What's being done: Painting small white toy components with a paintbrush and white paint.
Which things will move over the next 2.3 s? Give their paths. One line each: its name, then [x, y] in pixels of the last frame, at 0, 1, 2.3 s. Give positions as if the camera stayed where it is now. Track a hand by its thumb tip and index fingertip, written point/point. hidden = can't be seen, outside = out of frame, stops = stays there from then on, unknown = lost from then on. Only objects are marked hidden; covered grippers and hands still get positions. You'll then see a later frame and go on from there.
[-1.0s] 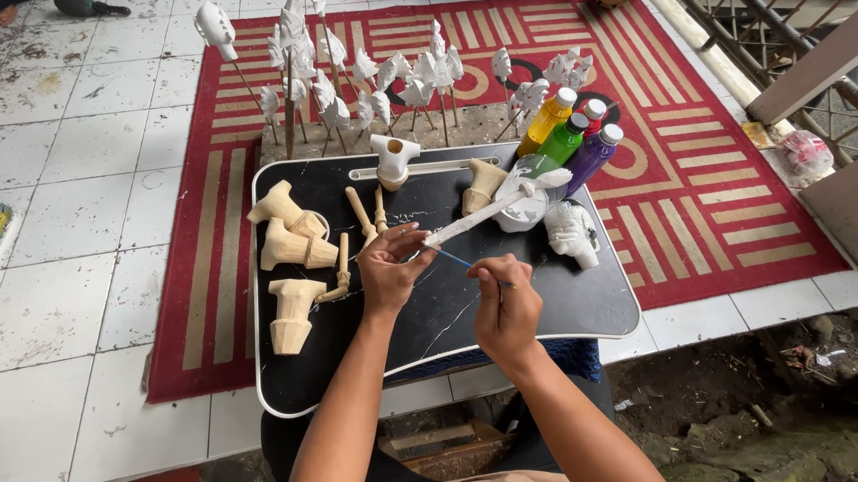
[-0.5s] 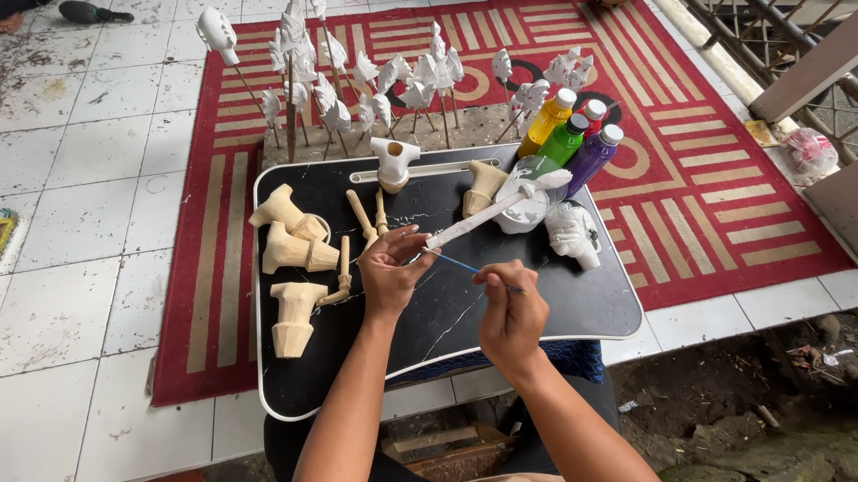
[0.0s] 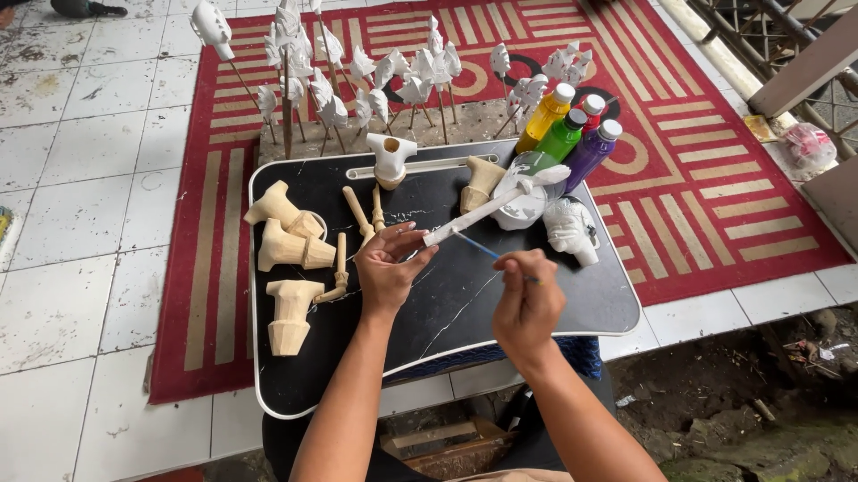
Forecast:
blue paintbrush: [493, 256] [476, 267] [479, 272]
right hand: [513, 261]/[498, 266] [492, 273]/[477, 276] [493, 282]/[478, 287]

